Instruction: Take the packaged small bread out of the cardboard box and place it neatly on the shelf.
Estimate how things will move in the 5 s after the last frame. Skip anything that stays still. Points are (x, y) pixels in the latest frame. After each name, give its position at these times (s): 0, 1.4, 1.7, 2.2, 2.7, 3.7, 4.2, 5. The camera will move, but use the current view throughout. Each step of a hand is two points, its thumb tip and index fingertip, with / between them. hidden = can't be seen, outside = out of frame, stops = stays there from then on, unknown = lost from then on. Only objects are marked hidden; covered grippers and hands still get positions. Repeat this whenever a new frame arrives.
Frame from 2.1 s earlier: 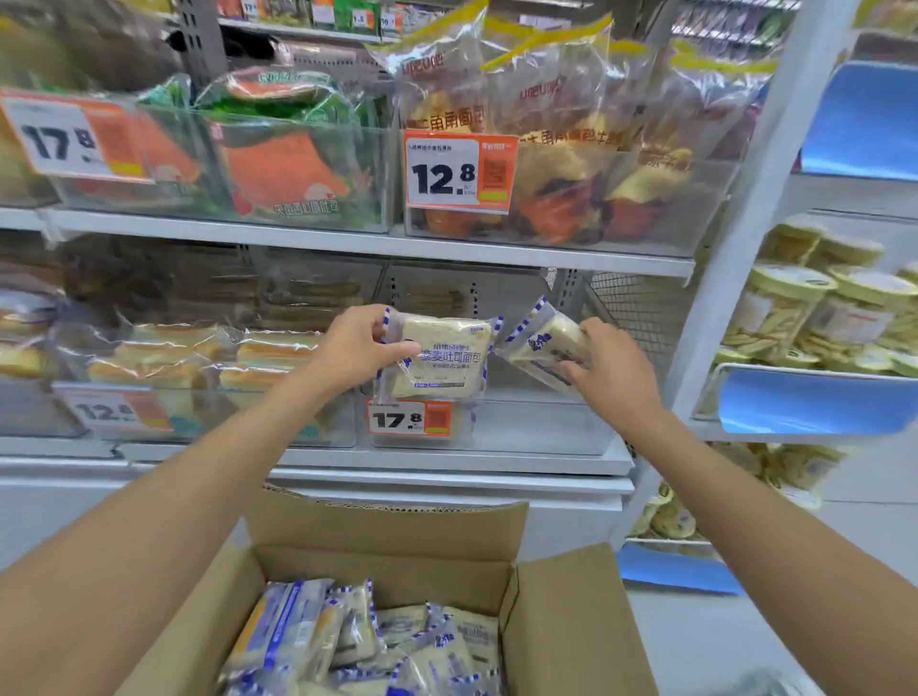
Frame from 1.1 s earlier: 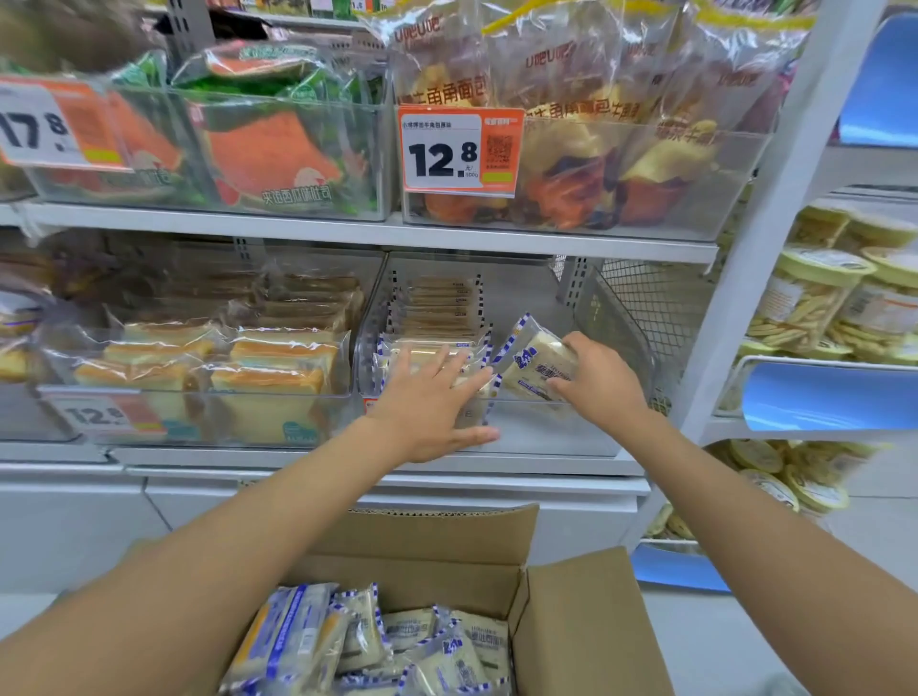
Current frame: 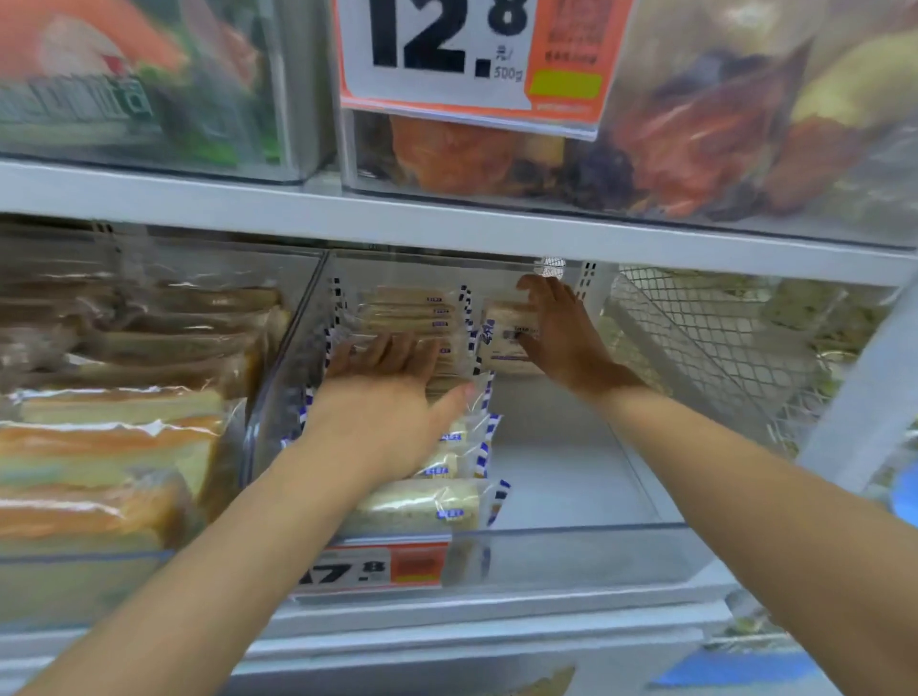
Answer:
small bread packet with blue-checked edges: hidden hidden hidden outside outside outside (588, 367) (514, 335)
small bread packet with blue-checked edges: hidden hidden outside outside outside outside (603, 396) (518, 362)
left hand: (469, 385)/(435, 332) outside outside outside outside outside (474, 417)/(432, 321) (454, 413)/(429, 356)
right hand: (525, 340)/(518, 294) outside outside outside outside outside/(436, 630) (663, 410)/(648, 336) (498, 378)/(512, 306)

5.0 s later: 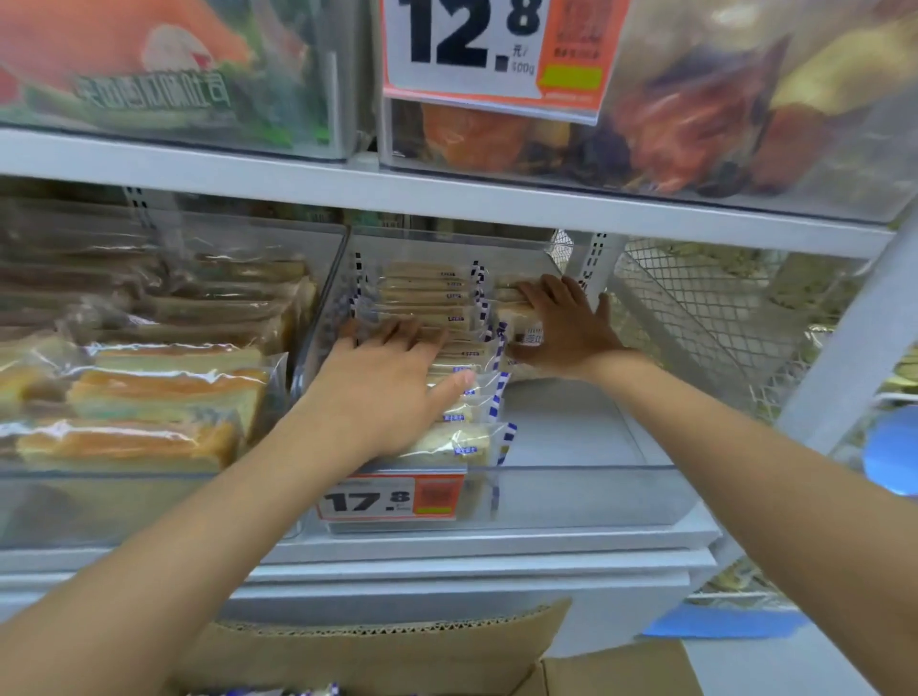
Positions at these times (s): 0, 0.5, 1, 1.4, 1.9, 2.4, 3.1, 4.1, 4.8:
small bread packet with blue-checked edges: (525, 334) (535, 348) (543, 351) (543, 351) (543, 351) (543, 351) (543, 351) (543, 351) hidden
small bread packet with blue-checked edges: hidden hidden hidden outside outside outside outside outside (601, 328)
small bread packet with blue-checked edges: hidden hidden hidden hidden hidden hidden hidden outside (603, 353)
left hand: (467, 372)/(444, 324) (472, 354)/(444, 328) outside outside outside outside outside outside/(261, 682) (452, 386)/(437, 310)
right hand: (507, 348)/(521, 282) (533, 349)/(539, 312) outside outside outside outside outside (406, 693)/(387, 684) (641, 380)/(651, 304)

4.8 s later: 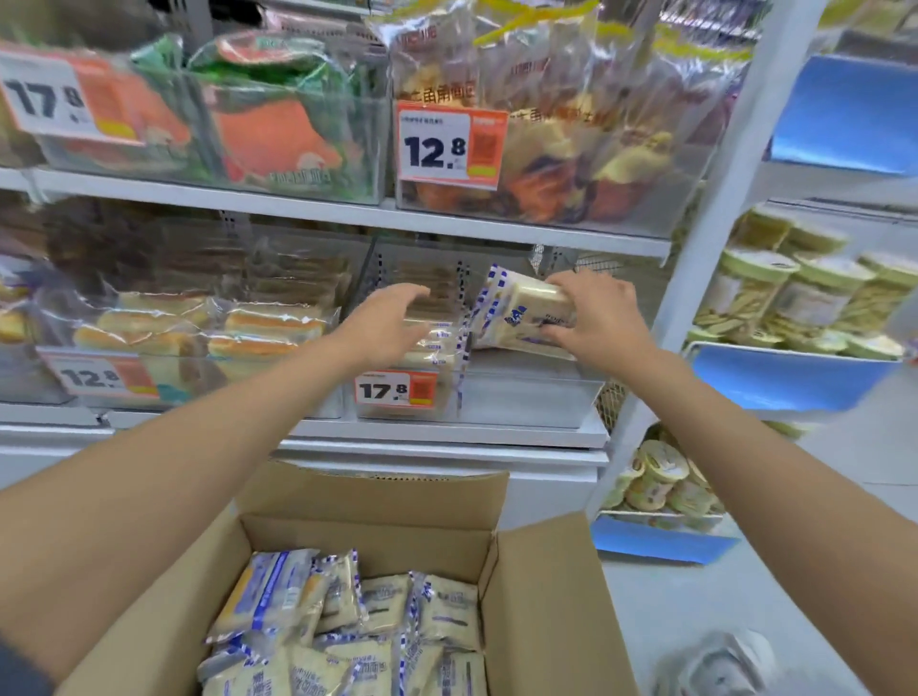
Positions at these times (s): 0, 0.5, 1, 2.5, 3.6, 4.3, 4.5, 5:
small bread packet with blue-checked edges: (516, 299) (498, 307) (497, 313) hidden hidden hidden hidden hidden
small bread packet with blue-checked edges: (522, 316) (500, 332) (498, 335) (501, 334) (501, 334) hidden hidden hidden
small bread packet with blue-checked edges: hidden hidden hidden (339, 587) (333, 532) (500, 308) (530, 316) (496, 327)
small bread packet with blue-checked edges: hidden hidden hidden hidden (386, 566) (506, 326) (533, 333) (496, 350)
left hand: (431, 328)/(425, 288) (440, 336)/(424, 312) (441, 335)/(425, 312) (324, 586)/(313, 554) (340, 527)/(329, 519) (471, 375)/(445, 294) (440, 339)/(431, 304) (435, 345)/(434, 323)
right hand: (537, 327)/(545, 286) (495, 340)/(497, 295) (488, 342)/(499, 281) (366, 592)/(367, 564) (417, 568)/(412, 541) (520, 340)/(533, 292) (540, 338)/(550, 301) (495, 360)/(494, 302)

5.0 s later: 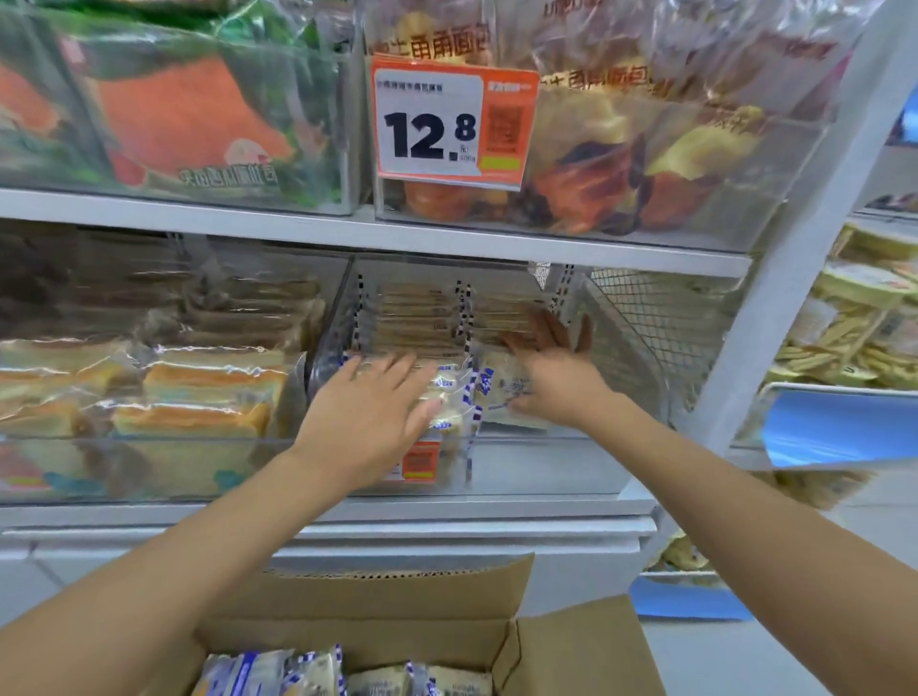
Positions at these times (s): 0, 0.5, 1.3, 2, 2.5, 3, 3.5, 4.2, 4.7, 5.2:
small bread packet with blue-checked edges: (509, 387) (512, 392) (524, 398) (524, 398) (524, 398) (524, 398) (524, 398) (524, 398) (524, 398) hidden
small bread packet with blue-checked edges: hidden hidden outside outside outside outside outside (296, 690) (552, 342) (516, 395)
small bread packet with blue-checked edges: hidden hidden outside outside outside outside outside outside (551, 357) (514, 411)
left hand: (436, 397)/(433, 361) (431, 398)/(425, 372) (304, 675)/(284, 683) outside outside outside outside (333, 676)/(340, 646) (473, 411)/(445, 332) (434, 417)/(420, 377)
right hand: (508, 401)/(505, 328) (495, 417)/(491, 328) (407, 681)/(396, 646) outside/(371, 692) outside outside outside outside/(340, 568) (571, 372)/(575, 314) (525, 429)/(517, 371)

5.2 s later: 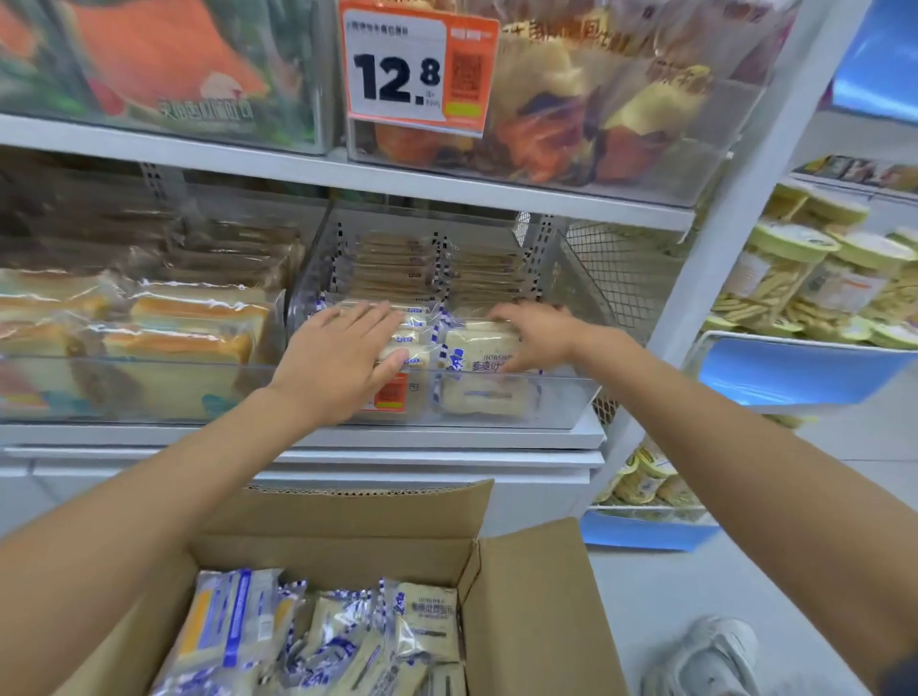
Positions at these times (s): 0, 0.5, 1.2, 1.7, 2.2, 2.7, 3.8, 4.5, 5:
small bread packet with blue-checked edges: hidden hidden outside outside (363, 681) (243, 666) (396, 450) (512, 314) (494, 343)
small bread packet with blue-checked edges: hidden hidden outside outside outside outside (426, 483) (524, 334) (488, 372)
left hand: (404, 353)/(394, 320) (404, 351)/(394, 317) (356, 505)/(339, 507) (219, 664)/(219, 666) (254, 661)/(257, 647) (257, 658)/(213, 667) (425, 469)/(398, 422) (411, 365)/(412, 333) (417, 341)/(421, 309)
right hand: (490, 371)/(486, 320) (481, 371)/(469, 292) (397, 500)/(392, 478) outside/(369, 647) (369, 692)/(374, 647) outside/(403, 657) (421, 500)/(416, 410) (534, 343)/(526, 292) (445, 368)/(454, 322)

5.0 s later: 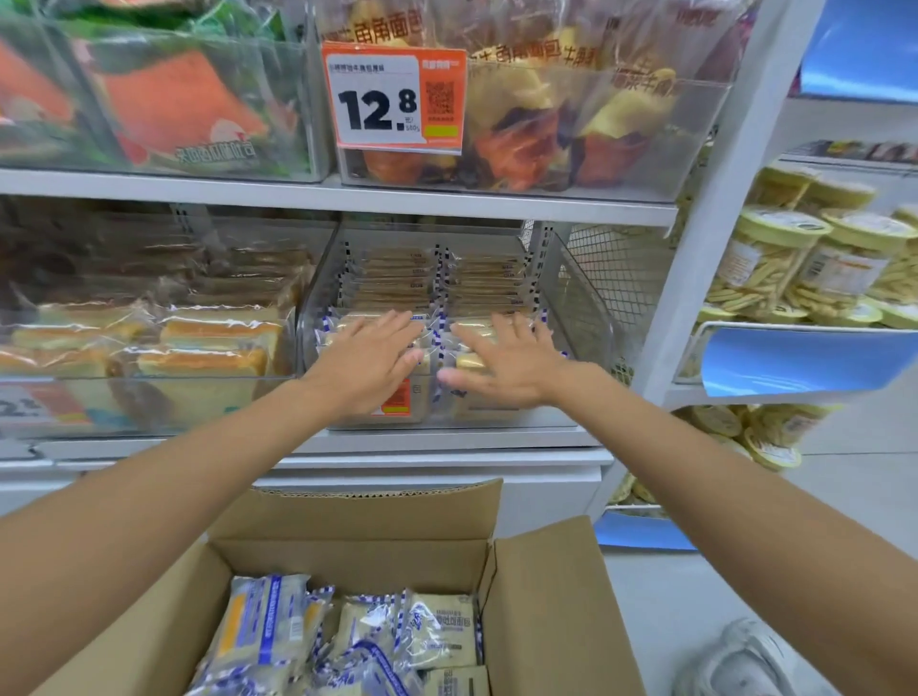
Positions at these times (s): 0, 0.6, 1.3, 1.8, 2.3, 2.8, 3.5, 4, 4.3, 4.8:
small bread packet with blue-checked edges: hidden hidden outside outside (312, 641) (161, 651) (332, 557) (488, 297) (526, 273) (521, 262)
small bread packet with blue-checked edges: outside outside outside outside outside outside (380, 581) (528, 313) (561, 308) (557, 288)
left hand: (417, 348)/(421, 318) (421, 356)/(413, 319) (307, 534)/(308, 552) (236, 644)/(244, 645) (329, 623)/(314, 599) (181, 649)/(184, 628) (381, 545)/(381, 533) (465, 349)/(438, 271) (507, 329)/(490, 297) (497, 326)/(489, 285)
right hand: (443, 371)/(454, 328) (447, 347)/(468, 314) (388, 542)/(379, 535) outside/(359, 681) (316, 605)/(333, 524) outside (392, 525)/(382, 479) (530, 329)/(562, 299) (573, 307)/(599, 290) (561, 301)/(586, 269)

